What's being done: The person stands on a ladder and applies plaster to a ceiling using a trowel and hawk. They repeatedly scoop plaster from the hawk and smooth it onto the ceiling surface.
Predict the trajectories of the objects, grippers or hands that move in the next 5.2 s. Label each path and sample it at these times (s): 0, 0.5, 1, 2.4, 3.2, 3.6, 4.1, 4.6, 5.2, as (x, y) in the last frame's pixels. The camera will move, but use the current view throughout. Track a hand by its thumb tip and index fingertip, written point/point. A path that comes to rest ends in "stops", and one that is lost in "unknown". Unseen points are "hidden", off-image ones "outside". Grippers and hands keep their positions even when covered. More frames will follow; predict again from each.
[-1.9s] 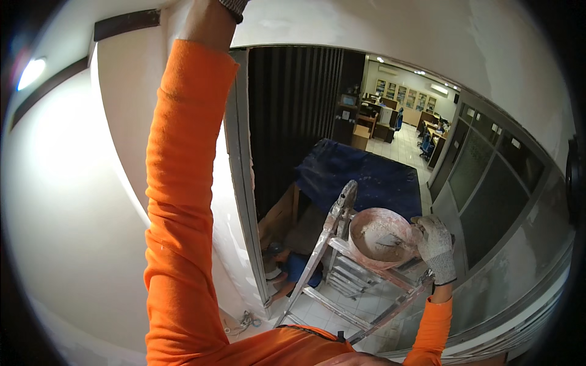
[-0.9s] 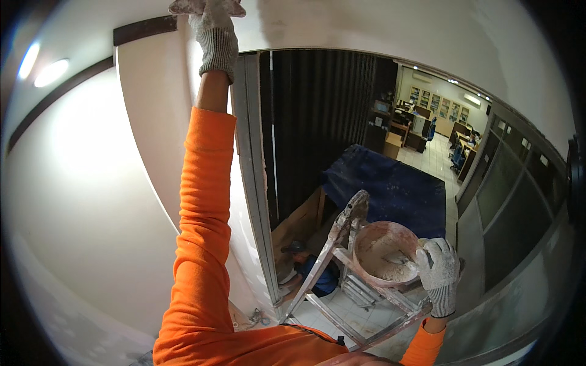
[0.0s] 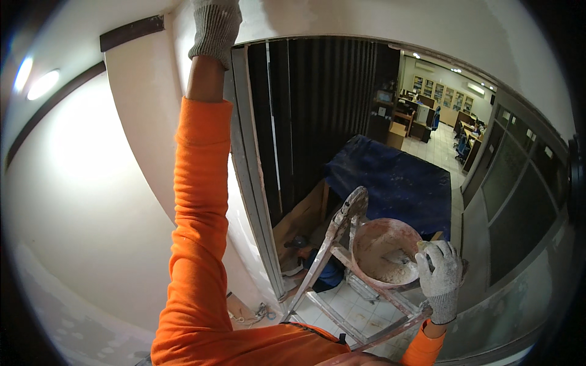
wide red plaster spreader: outside outside hidden (174, 6) (155, 25) (149, 34) (149, 33) (152, 31) hidden
left hand: outside outside outside (200, 8)/(196, 5) outside (160, 31)/(160, 28) (160, 29)/(160, 24) (162, 20)/(163, 17) (171, 10)/(175, 5)

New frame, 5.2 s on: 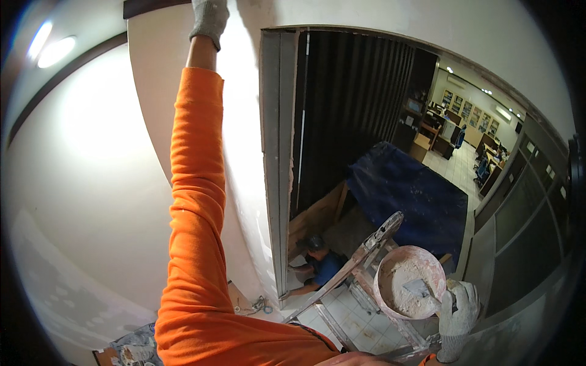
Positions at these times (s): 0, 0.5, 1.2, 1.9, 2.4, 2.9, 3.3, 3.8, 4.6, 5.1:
wide red plaster spreader: hidden hidden outside outside outside outside hidden (346, 225) (345, 277) (353, 322)
small metal putty knife: (424, 292) (424, 292) (424, 292) (424, 292) (424, 292) (424, 292) (424, 292) (424, 292) (426, 286) (423, 276)
right hand: (448, 295)/(453, 287) (448, 294)/(453, 286) (446, 296)/(450, 288) (447, 300)/(453, 294) (444, 300)/(450, 291) (444, 297)/(451, 291) (449, 295)/(455, 287) (438, 297)/(446, 286) (438, 303)/(440, 295) (435, 292)/(439, 282)

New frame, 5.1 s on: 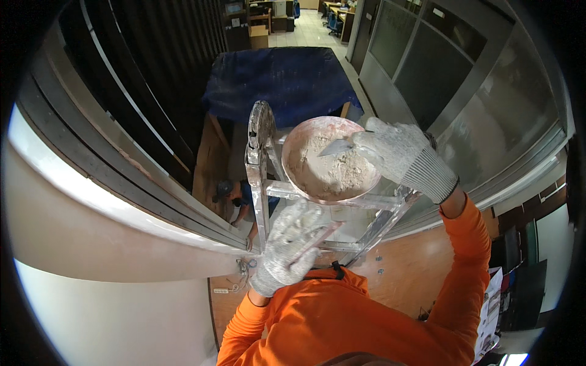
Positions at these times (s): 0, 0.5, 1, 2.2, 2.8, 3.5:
wide red plaster spreader: (313, 242) (340, 230) (338, 227) (334, 206) (337, 204) (295, 169)
small metal putty knife: (340, 146) (324, 144) (338, 169) (378, 169) (380, 171) (367, 157)
left hand: (313, 247)/(320, 227) (330, 237)/(340, 221) (331, 236)/(339, 214) (308, 220)/(327, 191) (318, 220)/(331, 192) (280, 206)/(287, 177)
right hand: (367, 153)/(363, 140) (353, 152)/(347, 145) (361, 185)/(353, 172) (403, 176)/(396, 164) (398, 179)/(392, 169) (384, 165)/(380, 152)

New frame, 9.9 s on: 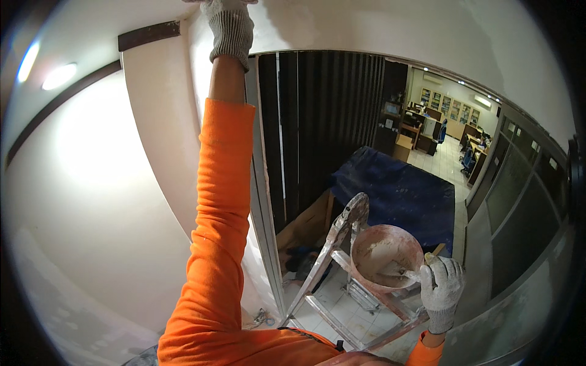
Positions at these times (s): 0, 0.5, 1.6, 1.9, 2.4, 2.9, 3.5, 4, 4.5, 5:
wide red plaster spreader: (215, 1) hidden hidden hidden outside outside outside outside outside outside
left hand: outside outside outside (401, 24)/outside outside outside outside outside (239, 0)/outside outside

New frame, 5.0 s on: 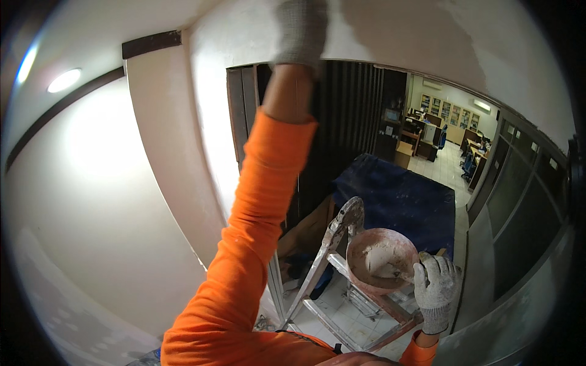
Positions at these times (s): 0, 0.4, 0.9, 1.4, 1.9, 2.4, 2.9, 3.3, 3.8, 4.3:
wide red plaster spreader: outside (384, 11) (297, 178) (276, 222) (296, 230) (317, 245) (325, 271) (314, 275) (310, 259) (313, 253)
small metal putty knife: (396, 273) (396, 273) (385, 270) (391, 271) (390, 248) (318, 252) (341, 237) (335, 241) (366, 237) (353, 241)
left hand: outside (428, 42)/(422, 17) (297, 222)/(303, 204) (275, 242)/(286, 235) (305, 250)/(308, 243) (340, 290)/(348, 278) (335, 281)/(342, 269) (338, 291)/(339, 272) (335, 277)/(340, 259) (333, 282)/(342, 266)
right hand: (419, 266)/(424, 259) (420, 266)/(425, 260) (397, 275)/(402, 258) (402, 278)/(405, 263) (402, 274)/(400, 253) (329, 282)/(329, 261) (348, 270)/(350, 251) (339, 277)/(344, 254) (368, 270)/(374, 244) (358, 277)/(359, 256)

